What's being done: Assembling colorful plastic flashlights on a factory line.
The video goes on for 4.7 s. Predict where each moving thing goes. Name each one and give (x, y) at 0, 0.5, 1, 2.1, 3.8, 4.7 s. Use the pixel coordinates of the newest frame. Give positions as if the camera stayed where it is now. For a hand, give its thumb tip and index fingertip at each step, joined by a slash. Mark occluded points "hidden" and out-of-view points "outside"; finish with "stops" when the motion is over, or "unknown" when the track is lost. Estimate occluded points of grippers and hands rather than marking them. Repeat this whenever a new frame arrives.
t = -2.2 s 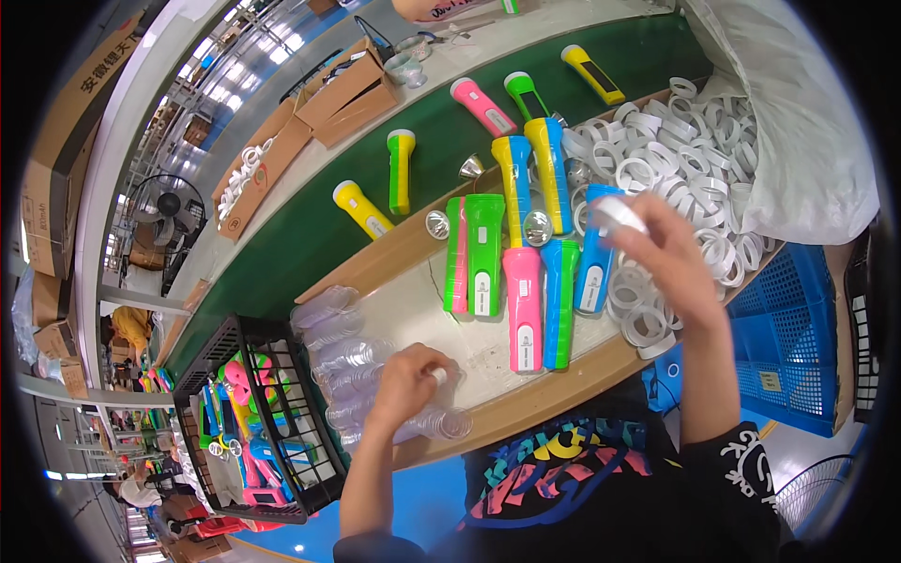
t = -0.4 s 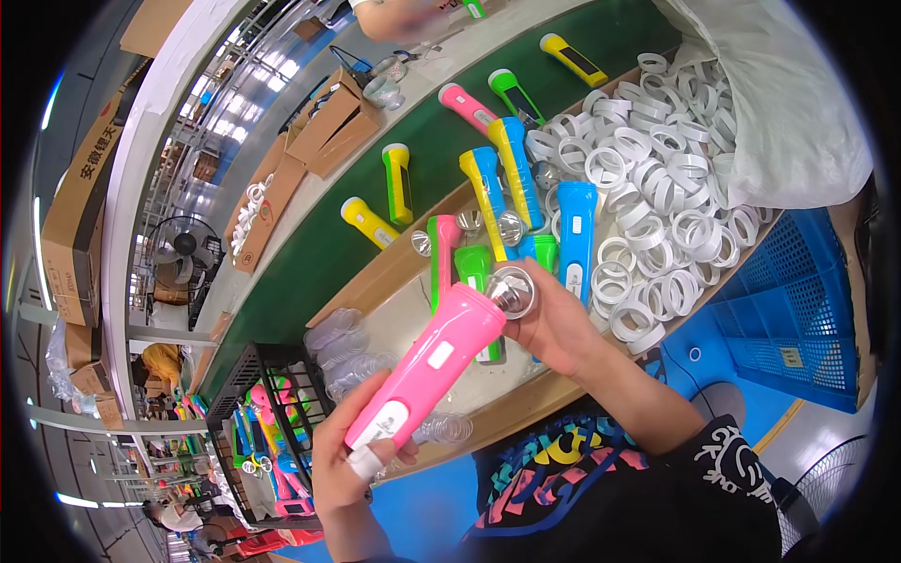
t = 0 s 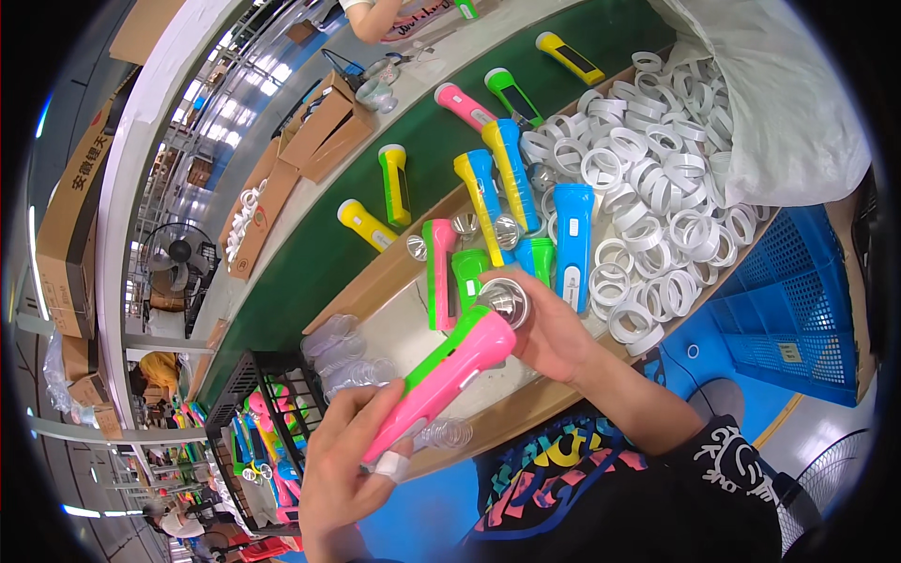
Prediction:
pink and green flashlight: (441, 380) (456, 372) (455, 366) (485, 371) (505, 375) (513, 389)
white plastic ring: (503, 303) (505, 310) (520, 327) (503, 305) (526, 317) (512, 325)
left hand: (412, 445)/(405, 384) (437, 422)/(425, 375) (414, 395)/(428, 373) (503, 411)/(477, 366) (528, 421)/(520, 384) (522, 456)/(557, 409)
right hand: (517, 272)/(486, 278) (521, 292)/(472, 294) (496, 284)/(468, 309) (497, 301)/(482, 278) (512, 328)/(515, 312) (505, 314)/(486, 302)

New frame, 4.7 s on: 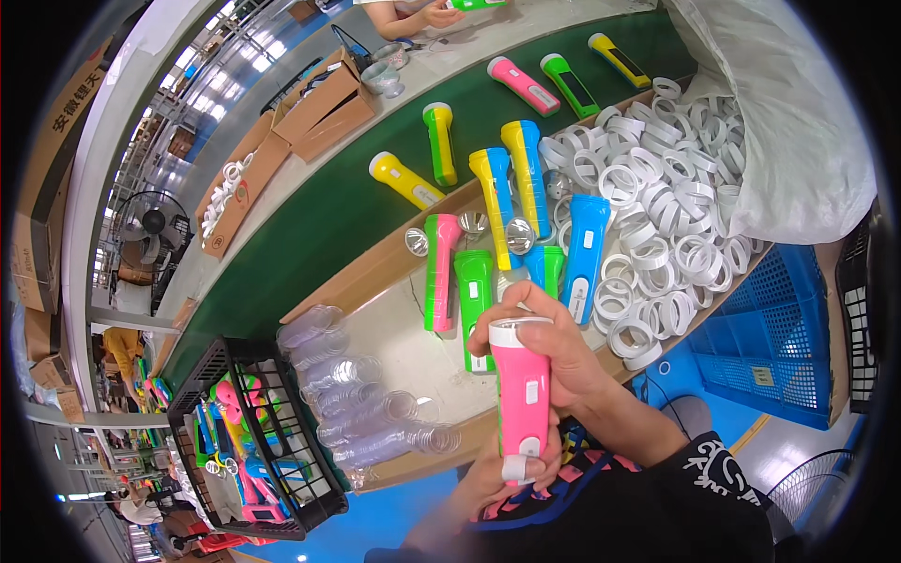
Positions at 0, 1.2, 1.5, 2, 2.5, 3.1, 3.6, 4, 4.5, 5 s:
pink and green flashlight: (524, 398) (353, 198) (399, 142) stops
green and blue flashlight: (476, 307) (476, 307) (476, 307) (476, 307) (476, 307) (476, 307) (485, 299) (436, 359) (446, 396) (472, 454)
white plastic ring: (520, 332) (321, 195) (366, 132) stops
white plastic ring: hidden (669, 240) (646, 227) (506, 317) (508, 315) (494, 330) (509, 317) (507, 311) (498, 316) (514, 426)
clear plastic lens: hidden hidden hidden (429, 401) (449, 385) (453, 404) (513, 316) (512, 312) (501, 318) hidden
left hand: (530, 467)/(562, 419) (371, 288)/(366, 265) (411, 411)/(423, 389) (425, 405)/(432, 383) (444, 396)/(449, 373) (441, 405)/(448, 388) (479, 365)/(457, 323) (402, 420)/(398, 355) (409, 452)/(406, 397) (418, 484)/(448, 423)
right hand: (529, 322)/(502, 307) (657, 259)/(669, 241) (634, 253)/(642, 240) (532, 288)/(518, 323) (532, 286)/(510, 315) (517, 304)/(490, 312) (541, 289)/(518, 309) (540, 285)/(511, 300) (523, 294)/(490, 297) (542, 447)/(485, 387)

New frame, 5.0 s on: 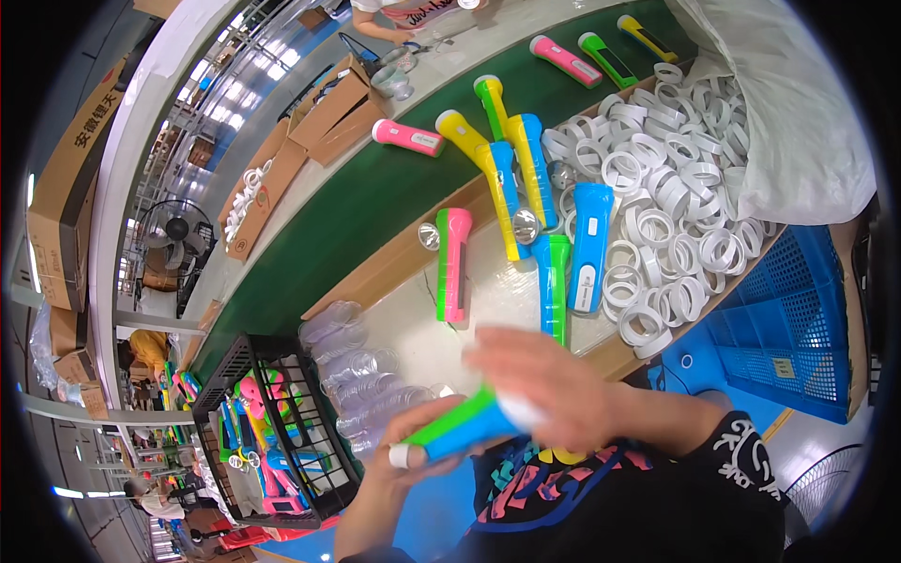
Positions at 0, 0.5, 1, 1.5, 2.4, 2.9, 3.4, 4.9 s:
green and blue flashlight: (465, 425) (486, 365) (493, 395) (504, 364) (461, 129) stops
pink and green flashlight: (452, 265) (452, 265) (452, 265) (452, 265) (452, 265) (452, 265) (460, 259) (454, 471)
white plastic ring: (518, 410) (521, 309) (504, 322) (515, 309) (433, 115) stops
white plastic ring: hidden hidden hidden hidden (627, 270) (501, 334) (515, 318) hidden
clear plastic lens: hidden hidden hidden hidden hidden (440, 357) (515, 318) hidden
left hand: (425, 465)/(457, 407) (465, 418)/(465, 368) (487, 427)/(508, 380) (529, 406)/(500, 358) (432, 363)/(433, 330) (432, 353)/(435, 346) (467, 296)/(443, 260) (460, 482)/(473, 424)
right hand: (537, 424)/(483, 365) (541, 295)/(493, 280) (519, 298)/(477, 284) (507, 302)/(501, 285) (623, 296)/(632, 281) (508, 361)/(493, 315) (515, 347)/(507, 287) (515, 466)/(477, 394)

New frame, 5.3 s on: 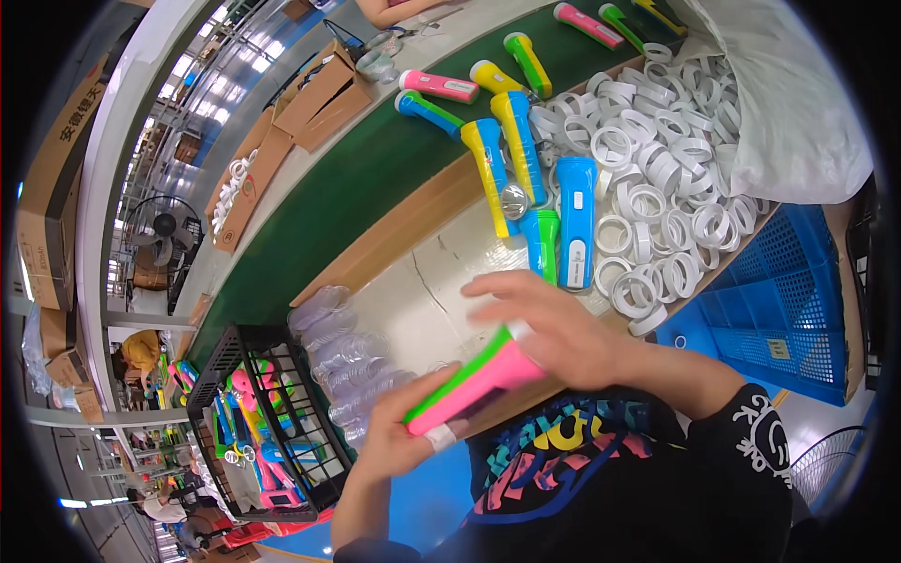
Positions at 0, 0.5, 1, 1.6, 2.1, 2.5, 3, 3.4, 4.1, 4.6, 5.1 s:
pink and green flashlight: (472, 383) (510, 318) (510, 356) (516, 348) (514, 342) (526, 344) (527, 377) (522, 342) (543, 376) (501, 340) (449, 87)
white plastic ring: (520, 331) (534, 266) (516, 289) (534, 300) (520, 272) (524, 278) (530, 304) (538, 285) (556, 308) (507, 276) (414, 82)
left hand: (460, 427)/(469, 369) (475, 383)/(488, 324) (515, 399)/(510, 347) (536, 375)/(506, 336) (505, 375)/(511, 338) (549, 406)/(549, 358) (504, 445)/(570, 411) (543, 384)/(523, 354) (541, 430)/(577, 386) (516, 378)/(513, 342) (431, 336)/(428, 301)
right hand: (520, 325)/(486, 311) (527, 263)/(510, 276) (531, 289)/(509, 264) (521, 302)/(538, 283) (524, 276)/(512, 263) (525, 287)/(513, 271) (572, 288)/(546, 301) (531, 306)/(541, 278) (590, 297)/(567, 299) (570, 272)/(575, 246) (624, 254)/(632, 241)

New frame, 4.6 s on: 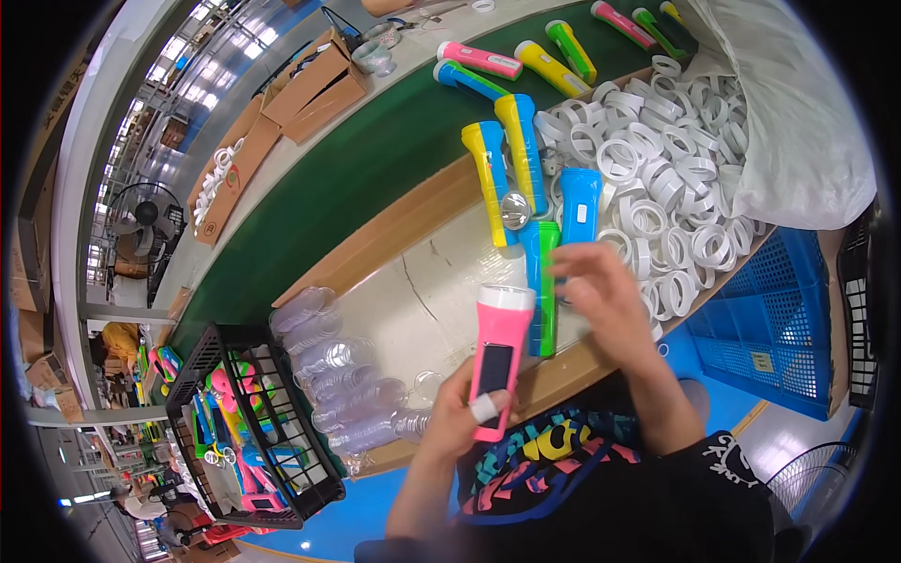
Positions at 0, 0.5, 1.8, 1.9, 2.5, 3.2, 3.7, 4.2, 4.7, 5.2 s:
pink and green flashlight: (498, 363) (461, 85) stops
green and blue flashlight: (541, 286) (541, 286) (484, 383) (480, 391) (482, 398) (500, 369) (500, 336) (506, 335) (500, 352) (541, 431)
white plastic ring: (507, 297) (421, 77) stops
white plastic ring: hidden (630, 239) (552, 293) (544, 297) (522, 308) (530, 301) (525, 287) (538, 298) (516, 290) (557, 352)
clear plastic lens: (428, 386) hidden (552, 293) (544, 297) (522, 308) hidden hidden hidden hidden hidden
left hand: (507, 393)/(503, 356) (418, 346)/(415, 310) (433, 470)/(436, 360) (429, 468)/(441, 363) (459, 457)/(454, 400) (459, 435)/(462, 379) (455, 391)/(466, 341) (455, 383)/(475, 336) (521, 392)/(495, 350) (521, 485)/(571, 430)
right hand: (566, 288)/(572, 261) (620, 269)/(628, 256) (578, 265)/(550, 284) (570, 269)/(544, 287) (542, 283)/(512, 281) (549, 295)/(511, 279) (531, 293)/(503, 272) (525, 265)/(501, 289) (516, 290)/(498, 268) (595, 347)/(558, 333)

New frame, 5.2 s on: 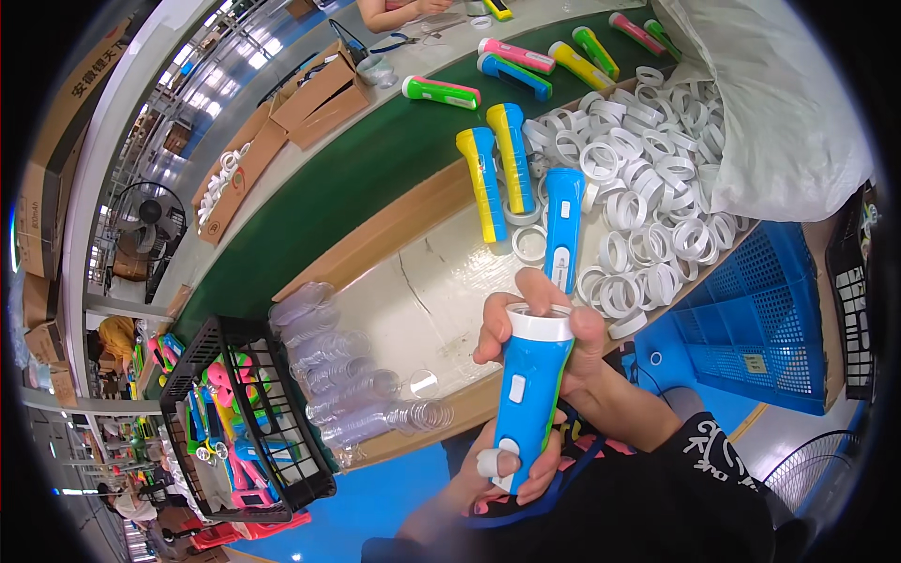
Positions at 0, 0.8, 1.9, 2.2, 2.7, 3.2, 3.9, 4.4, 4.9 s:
green and blue flashlight: (528, 398) (486, 346) (523, 362) (503, 339) (532, 343) (521, 353) (370, 190) (453, 121) (453, 121)
white plastic ring: (541, 322) (485, 271) (539, 294) (524, 263) (545, 257) (536, 287) (357, 157) (418, 117) (418, 117)
white plastic ring: hidden hidden hidden hidden hidden hidden (615, 249) (524, 287) (576, 289)
clear plastic lens: hidden (485, 277) (539, 298) (542, 285) (546, 268) (539, 291) hidden hidden hidden
clear plastic lens: hidden (425, 381) (425, 381) (425, 381) (425, 381) (425, 381) (425, 381) (423, 365) (580, 286)
left hand: (511, 460)/(559, 410) (492, 372)/(495, 346) (542, 412)/(527, 372) (502, 368)/(509, 340) (550, 398)/(544, 366) (540, 388)/(516, 361) (390, 247)/(375, 228) (417, 359)/(417, 351) (532, 295)/(517, 251)
right hand: (575, 314)/(542, 307) (509, 275)/(498, 265) (538, 325)/(536, 299) (555, 252)/(537, 248) (544, 282)/(537, 262) (532, 313)/(536, 289) (603, 263)/(611, 253) (520, 314)/(523, 268) (568, 314)/(574, 251)

